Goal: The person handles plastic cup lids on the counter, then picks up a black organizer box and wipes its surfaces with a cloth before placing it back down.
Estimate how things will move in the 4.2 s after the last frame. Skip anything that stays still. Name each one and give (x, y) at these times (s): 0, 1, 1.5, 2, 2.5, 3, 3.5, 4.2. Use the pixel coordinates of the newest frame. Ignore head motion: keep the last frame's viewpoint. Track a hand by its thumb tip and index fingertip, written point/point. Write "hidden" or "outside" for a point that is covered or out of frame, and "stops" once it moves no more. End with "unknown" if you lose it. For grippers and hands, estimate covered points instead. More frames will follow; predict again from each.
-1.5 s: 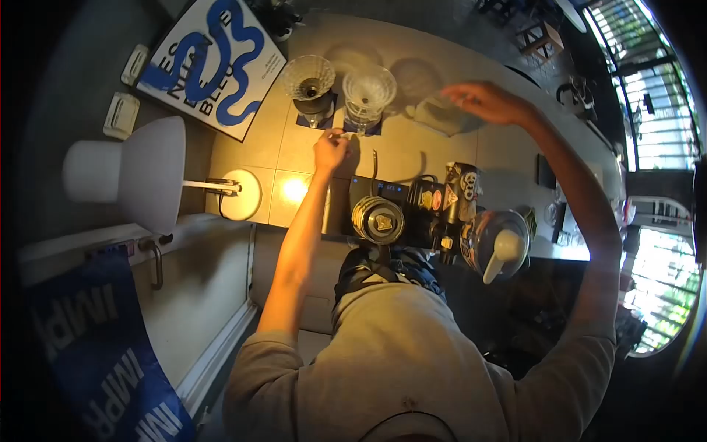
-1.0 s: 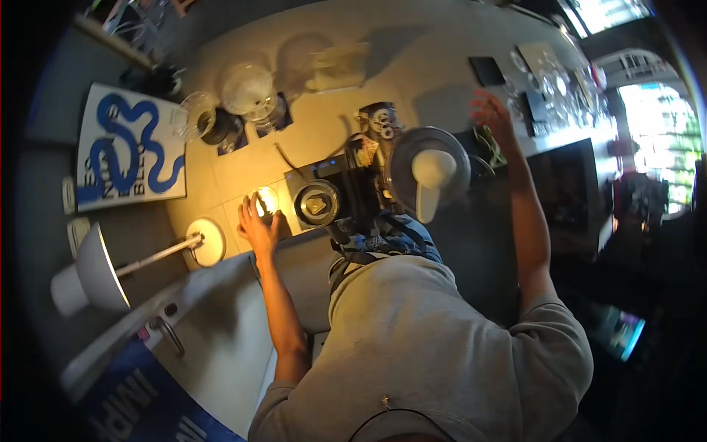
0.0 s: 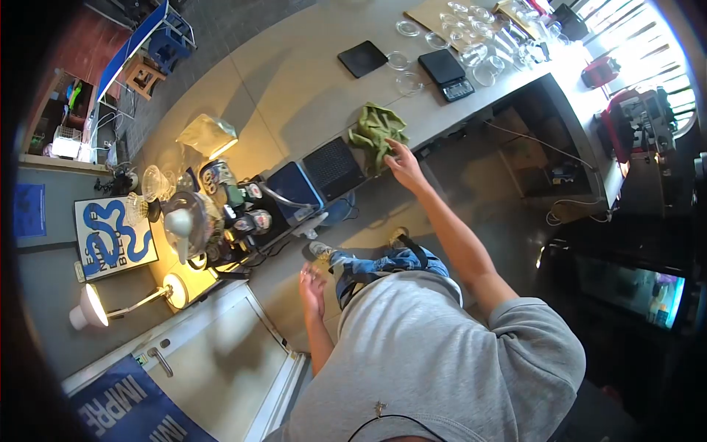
clear plastic cup lid: (318, 276) (389, 100) (454, 93) (489, 87) (523, 99) (513, 105) (501, 107) (557, 90)
clear plastic cup lid: (409, 84) (408, 87) (456, 100) (490, 88) (523, 99) (513, 104) (502, 107) (556, 91)
clear plastic cup lid: (398, 61) (398, 61) (398, 61) (398, 61) (398, 61) (398, 61) (399, 63) (532, 75)
left hand: (304, 273)/(307, 262) (390, 99)/(376, 91) (456, 95)/(456, 88) (500, 79)/(494, 78) (524, 97)/(520, 86) (434, 72)/(430, 50) (408, 73)/(409, 49) (539, 68)/(530, 67)
right hand: (386, 157)/(387, 139) (403, 102)/(409, 86) (454, 104)/(449, 102) (493, 89)/(488, 90) (532, 95)/(525, 97) (515, 98)/(511, 97) (507, 101)/(502, 105) (562, 92)/(563, 93)

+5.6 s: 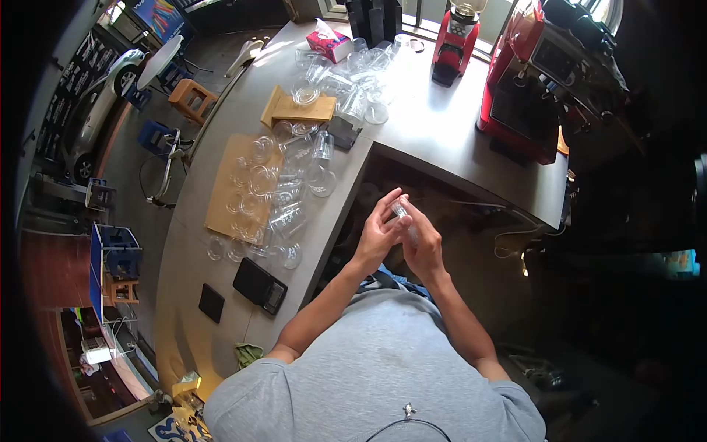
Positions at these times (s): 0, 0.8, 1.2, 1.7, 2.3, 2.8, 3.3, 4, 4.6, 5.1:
clear plastic cup lid: (404, 220) (351, 210) (327, 202) (338, 202) (342, 202) (361, 170) (420, 112) (434, 102) (423, 123) (416, 119)
clear plastic cup lid: (215, 249) (216, 248) (218, 246) (231, 243) (203, 227) (331, 162) (417, 109) hidden hidden hidden
clear plastic cup lid: (236, 251) (236, 251) (236, 251) (235, 245) (206, 229) (336, 165) (419, 112) hidden hidden hidden
left hand: (407, 219)/(398, 191) (223, 252)/(206, 246) (226, 245)/(207, 240) (240, 244)/(221, 233) (213, 222)/(197, 216) (341, 169)/(335, 141) (430, 117)/(418, 95) (433, 94)/(422, 90) (412, 110)/(405, 104) (357, 63)/(353, 59)
right hand: (403, 225)/(405, 201) (347, 199)/(348, 188) (318, 191)/(323, 182) (331, 190)/(335, 183) (337, 191)/(337, 183) (355, 168)/(363, 150) (423, 129)/(426, 98) (439, 99)/(441, 88) (427, 117)/(431, 108) (420, 115)/(423, 101)

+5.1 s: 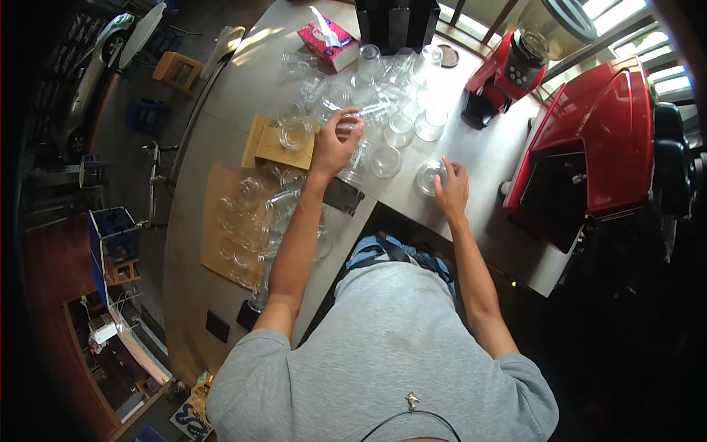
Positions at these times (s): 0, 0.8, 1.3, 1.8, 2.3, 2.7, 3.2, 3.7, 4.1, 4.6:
black organizer box: (395, 24) (395, 15) outside (456, 145) (513, 290) (550, 315) (570, 308) (571, 301) (571, 308) (565, 325)
left hand: (362, 125)/(357, 111) (377, 26)/outside (368, 20)/outside (390, 147)/(394, 40) (485, 285)/(537, 235) (528, 321)/(561, 280) (547, 309)/(573, 274) (548, 300)/(574, 265) (542, 301)/(561, 267) (492, 372)/(499, 365)
right hand: (437, 178)/(445, 158) (463, 245)/(486, 233) (462, 244)/(485, 229) (470, 240)/(520, 218) (482, 310)/(503, 291) (525, 321)/(545, 312) (553, 308)/(566, 300) (551, 297)/(561, 293) (550, 304)/(568, 297) (503, 381)/(508, 370)

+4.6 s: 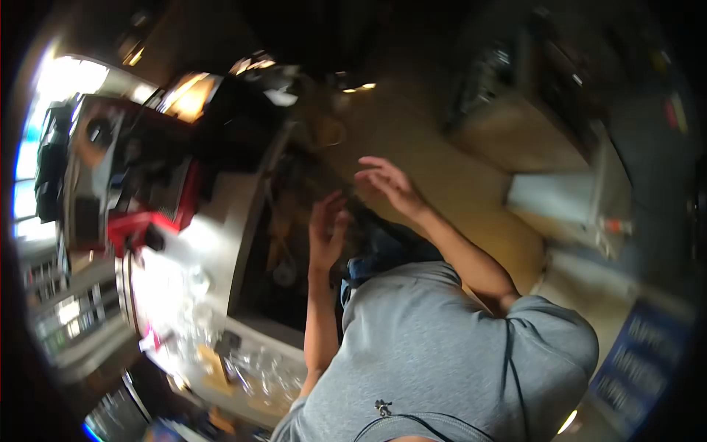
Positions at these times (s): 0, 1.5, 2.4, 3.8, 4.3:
left hand: (343, 210)/(338, 193) (599, 314)/(598, 313) (605, 325)/(602, 323) (602, 334)/(600, 333) (603, 325)/(601, 324)
right hand: (371, 175)/(362, 160) (590, 321)/(589, 316) (557, 420)/(558, 423) (585, 368)/(585, 370) (571, 368)/(570, 370)

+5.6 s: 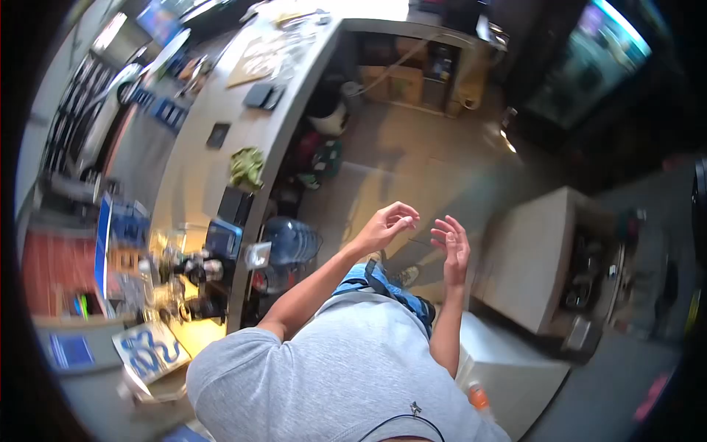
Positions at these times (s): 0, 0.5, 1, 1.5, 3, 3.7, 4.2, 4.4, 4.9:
green cloth: (246, 167) (246, 167) (246, 167) (246, 167) (245, 163) (423, 83) (487, 44) (486, 34) (468, 25)
left hand: (411, 219)/(416, 215) (389, 221)/(391, 216) (395, 207)/(400, 205) (402, 210)/(404, 212) (259, 176)/(250, 163) (413, 85)/(421, 74) (429, 11)/outside outside (448, 5)/outside
right hand: (450, 231)/(448, 216) (434, 213)/(429, 201) (435, 212)/(429, 203) (457, 215)/(454, 218) (384, 142)/(382, 140) (425, 81)/(416, 90) (489, 43)/(487, 50) (494, 34)/(493, 39) (469, 25)/(470, 32)

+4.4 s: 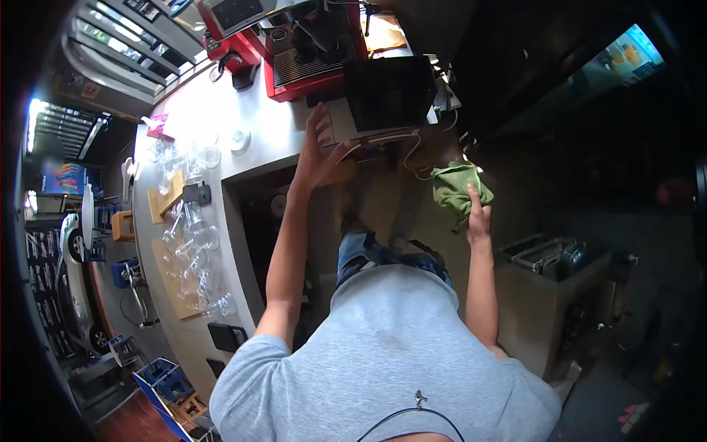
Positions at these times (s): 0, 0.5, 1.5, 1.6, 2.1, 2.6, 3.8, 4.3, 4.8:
black organizer box: (388, 93) (394, 90) (390, 81) (395, 80) (397, 86) (389, 85) (388, 90) (378, 101) (373, 93)
green cloth: (458, 190) (405, 127) (393, 79) (396, 81) (398, 107) (401, 108) (399, 126) (414, 132) (421, 99)
left hand: (348, 144)/(320, 106) (364, 112)/(344, 67) (366, 98)/(369, 56) (378, 92)/(379, 49) (395, 90)/(400, 55) (394, 90)/(403, 57) (396, 98)/(404, 59) (377, 104)/(390, 62) (374, 102)/(387, 61)
right hand: (472, 185)/(467, 180) (419, 157)/(420, 157) (395, 117)/(404, 117) (384, 119)/(399, 113) (370, 121)/(383, 114) (368, 119)/(383, 114) (375, 131)/(372, 132) (401, 139)/(405, 135) (408, 103)/(409, 101)

